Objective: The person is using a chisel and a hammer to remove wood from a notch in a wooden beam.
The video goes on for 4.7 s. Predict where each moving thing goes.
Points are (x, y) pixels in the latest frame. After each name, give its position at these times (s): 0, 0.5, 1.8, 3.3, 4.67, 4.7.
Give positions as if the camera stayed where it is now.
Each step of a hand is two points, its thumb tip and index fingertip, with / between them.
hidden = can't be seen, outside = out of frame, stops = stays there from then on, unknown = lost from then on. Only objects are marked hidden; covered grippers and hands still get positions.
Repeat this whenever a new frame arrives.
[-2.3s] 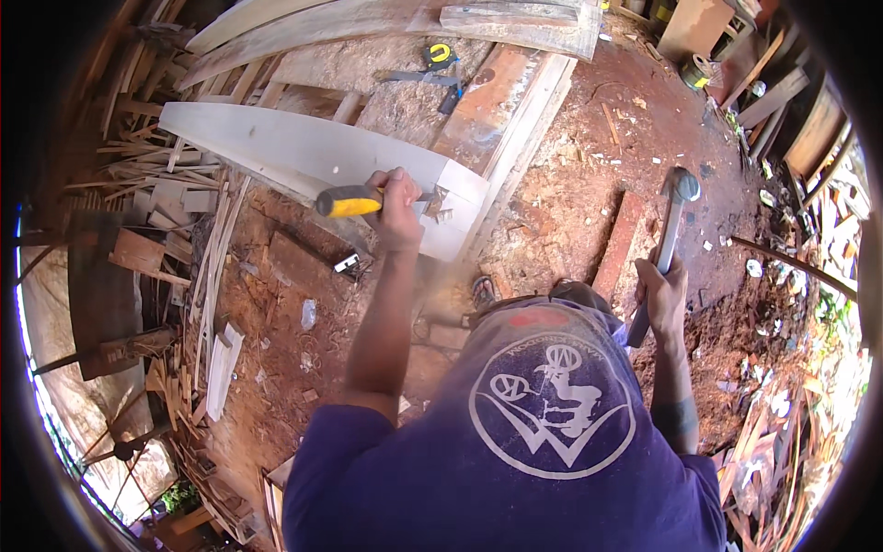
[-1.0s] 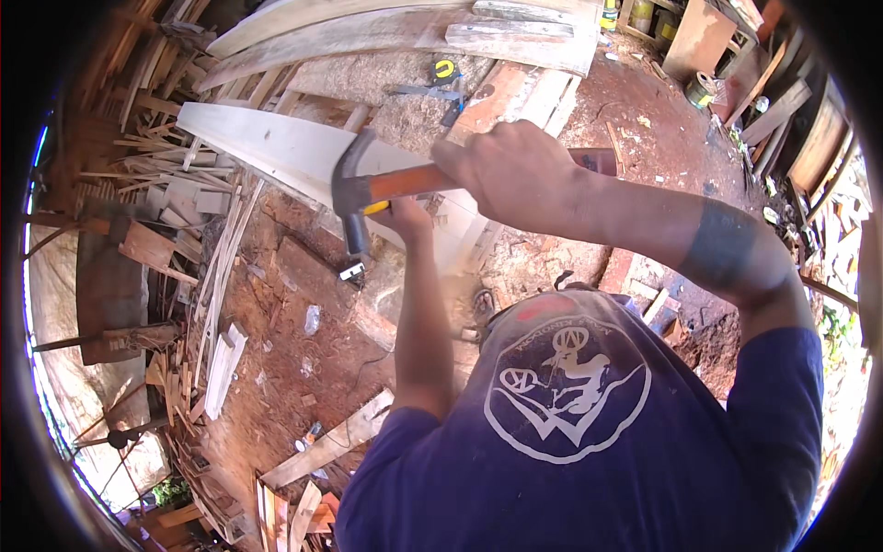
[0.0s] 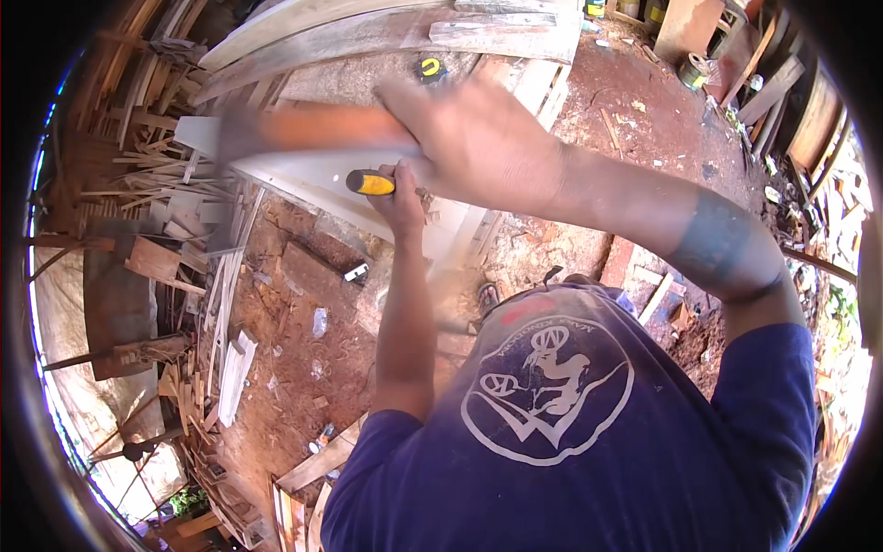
chisel with yellow and black handle: (382, 185) (391, 263) (513, 224) (501, 230) (533, 249) (530, 248)
claw hammer with orange and gray handle: (345, 130) (544, 119) (671, 336) (563, 289) (606, 337) (607, 337)
left hand: (403, 160)/(404, 176) (403, 217)/(415, 227) (509, 227)/(515, 212) (501, 228)/(505, 216) (528, 251)/(532, 243) (526, 249)/(529, 241)
right hand: (420, 131)/(399, 100) (570, 164)/(564, 143) (645, 315)/(642, 326) (549, 310)/(547, 312) (589, 347)/(593, 350) (591, 346)/(594, 350)

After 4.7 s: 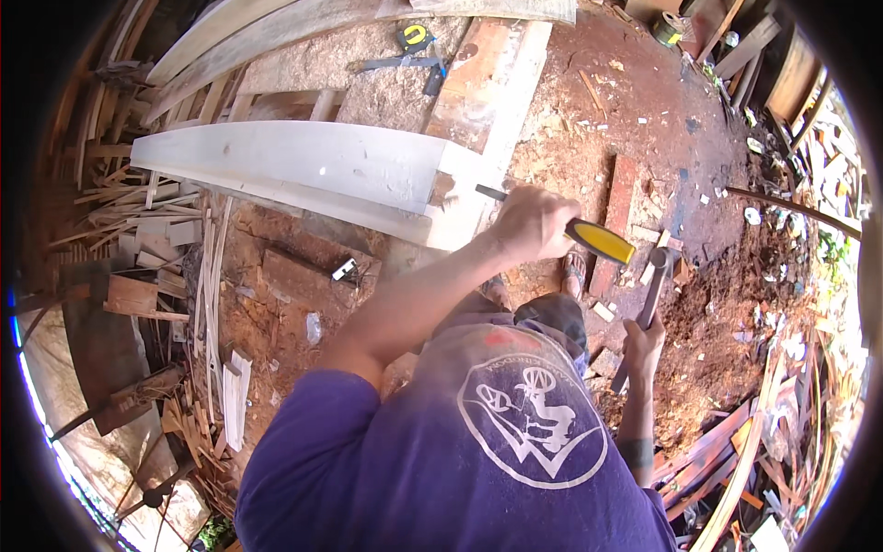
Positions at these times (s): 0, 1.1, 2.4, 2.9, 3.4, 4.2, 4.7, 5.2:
chisel with yellow and black handle: (568, 226) (543, 219) (372, 111) (532, 230) (533, 226) stops
claw hammer with orange and gray handle: (646, 309) (699, 340) (656, 301) (644, 299) (667, 307) (628, 294) (673, 314) (604, 290)
left hand: (563, 228)/(566, 219) (542, 227)/(540, 212) (432, 113)/(419, 129) (532, 229)/(531, 223) (532, 229)/(534, 219) (530, 226)/(530, 216) (527, 226)/(527, 216) (519, 227)/(518, 218)
right hand: (631, 321)/(633, 324) (661, 313)/(662, 309) (625, 300)/(631, 304) (613, 304)/(620, 304) (638, 308)/(641, 309) (609, 307)/(606, 314) (637, 305)/(635, 315) (587, 302)/(587, 302)

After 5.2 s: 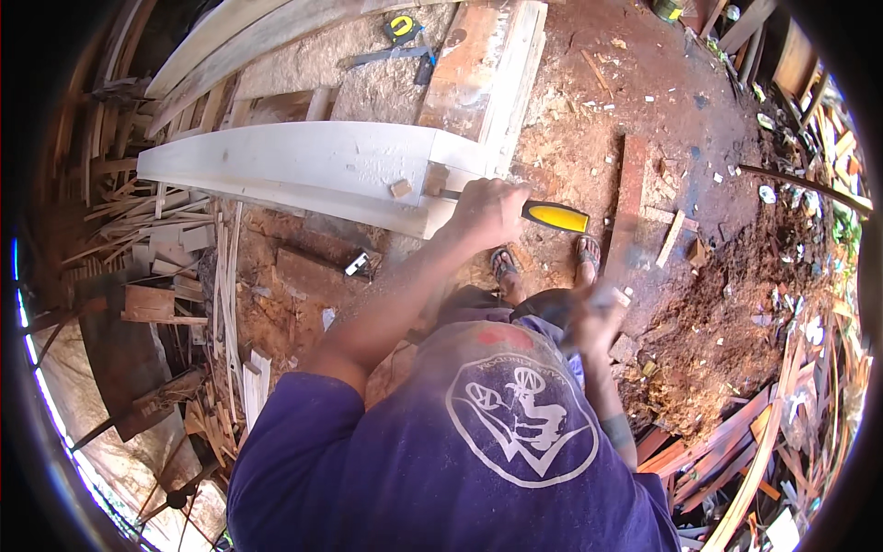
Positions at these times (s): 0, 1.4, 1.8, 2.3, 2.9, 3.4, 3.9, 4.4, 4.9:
chisel with yellow and black handle: (526, 208) (369, 173) (344, 175) (379, 166) (381, 160) (382, 153) (389, 150) (396, 160) (377, 177)
claw hammer with orange and gray handle: (611, 276) (677, 189) (659, 158) (619, 145) (539, 84) outside outside (612, 29) (644, 81)
left hand: (517, 215)/(516, 205) (395, 164)/(393, 185) (384, 161)/(372, 182) (418, 153)/(413, 165) (421, 143)/(412, 168) (425, 143)/(417, 165) (431, 144)/(419, 166) (429, 155)/(428, 164) (403, 150)/(400, 178)
right hand: (593, 289)/(594, 289) (659, 209)/(666, 213) (643, 178)/(654, 183) (613, 175)/(625, 174) (584, 120)/(585, 98) (479, 6)/outside outside (626, 82)/(622, 69) (638, 119)/(647, 117)

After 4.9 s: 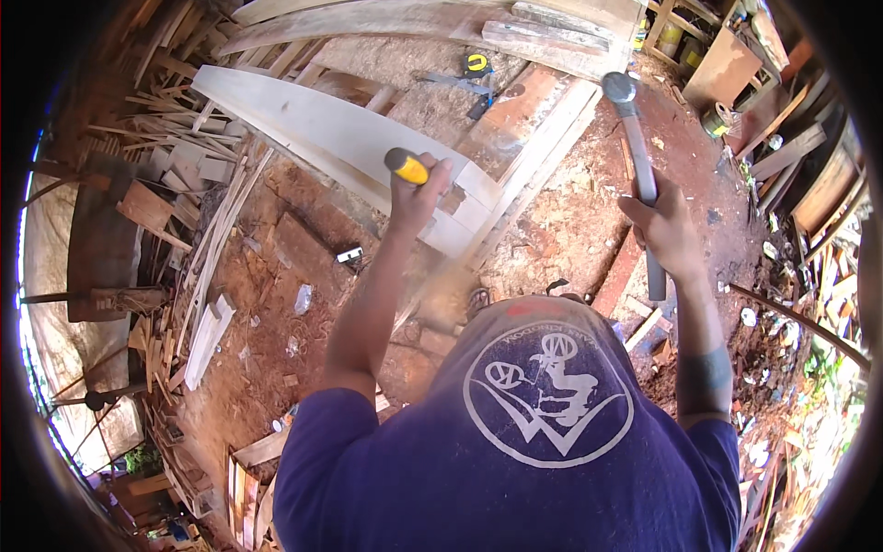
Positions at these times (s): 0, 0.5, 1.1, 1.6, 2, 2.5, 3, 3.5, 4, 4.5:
chisel with yellow and black handle: (415, 174) (429, 162) (436, 158) (440, 165) (411, 218) (426, 157) (427, 175) (428, 182) (429, 174) (447, 169)
claw hammer with orange and gray handle: (643, 172) (582, 73) (610, 73) (500, 156) (661, 175) (644, 171) (562, 141) (519, 168) (513, 81) (628, 173)
left hand: (444, 162)/(431, 182) (456, 159)/(444, 176) (462, 160)/(449, 177) (464, 169)/(452, 182) (444, 190)/(441, 205) (460, 155)/(443, 178) (455, 164)/(441, 188) (455, 166)/(442, 189) (458, 171)/(444, 192) (464, 174)/(455, 170)
right hand: (627, 200)/(636, 201) (597, 128)/(607, 115) (583, 53)/(587, 44) (553, 169)/(551, 143) (644, 197)/(652, 196) (622, 199)/(634, 207) (580, 188)/(589, 178) (561, 187)/(560, 168) (566, 146)/(565, 117) (622, 202)/(625, 190)

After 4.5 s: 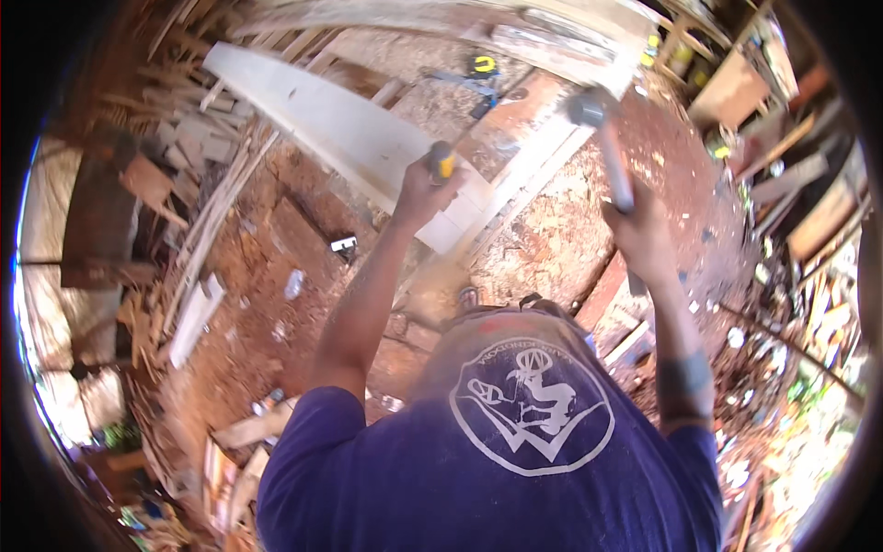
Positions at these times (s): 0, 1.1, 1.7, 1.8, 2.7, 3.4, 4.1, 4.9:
chisel with yellow and black handle: (443, 166) (438, 290) (431, 164) (423, 160) (418, 174) (398, 246) (401, 175) (409, 176)
claw hammer with orange and gray handle: (617, 179) (610, 287) (606, 255) (598, 234) (497, 162) (642, 183) (595, 179) (488, 184)
left hand: (459, 171)/(450, 167) (466, 279)/(446, 274) (459, 168)/(449, 179) (453, 165)/(435, 181) (446, 172)/(428, 186) (432, 218)/(423, 229) (436, 170)/(424, 186) (438, 172)/(423, 187)
right hand: (610, 207)/(613, 196) (589, 295)/(595, 304) (586, 258)/(594, 268) (580, 246)/(589, 257) (543, 186)/(545, 164) (630, 215)/(636, 200) (590, 214)/(596, 204) (519, 195)/(516, 171)

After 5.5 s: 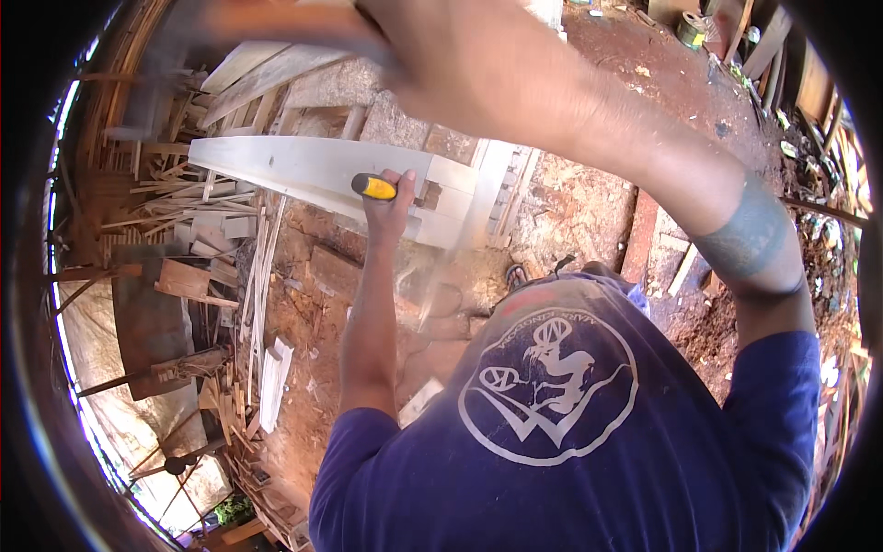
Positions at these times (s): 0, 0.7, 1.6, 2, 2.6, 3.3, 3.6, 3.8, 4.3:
chisel with yellow and black handle: (385, 190) (407, 151) (380, 185) (382, 173) (388, 187) (382, 183) (386, 176) (390, 179) (397, 178)
claw hammer with orange and gray handle: (304, 28) (626, 148) (596, 178) (510, 130) (547, 129) (588, 129) (575, 120) (521, 99) (399, 93)
left hand: (412, 174)/(405, 192) (431, 147)/(423, 168) (405, 167)/(396, 190) (408, 163)/(398, 184) (413, 168)/(405, 190) (404, 164)/(400, 184) (412, 155)/(400, 177) (411, 158)/(403, 180) (415, 160)/(409, 180)
right hand: (425, 88)/(413, 60) (613, 171)/(622, 167) (588, 203)/(601, 200) (537, 164)/(539, 154) (418, 75)/(419, 62) (593, 158)/(600, 149) (581, 153)/(589, 141) (549, 129)/(550, 116) (454, 121)/(450, 105)

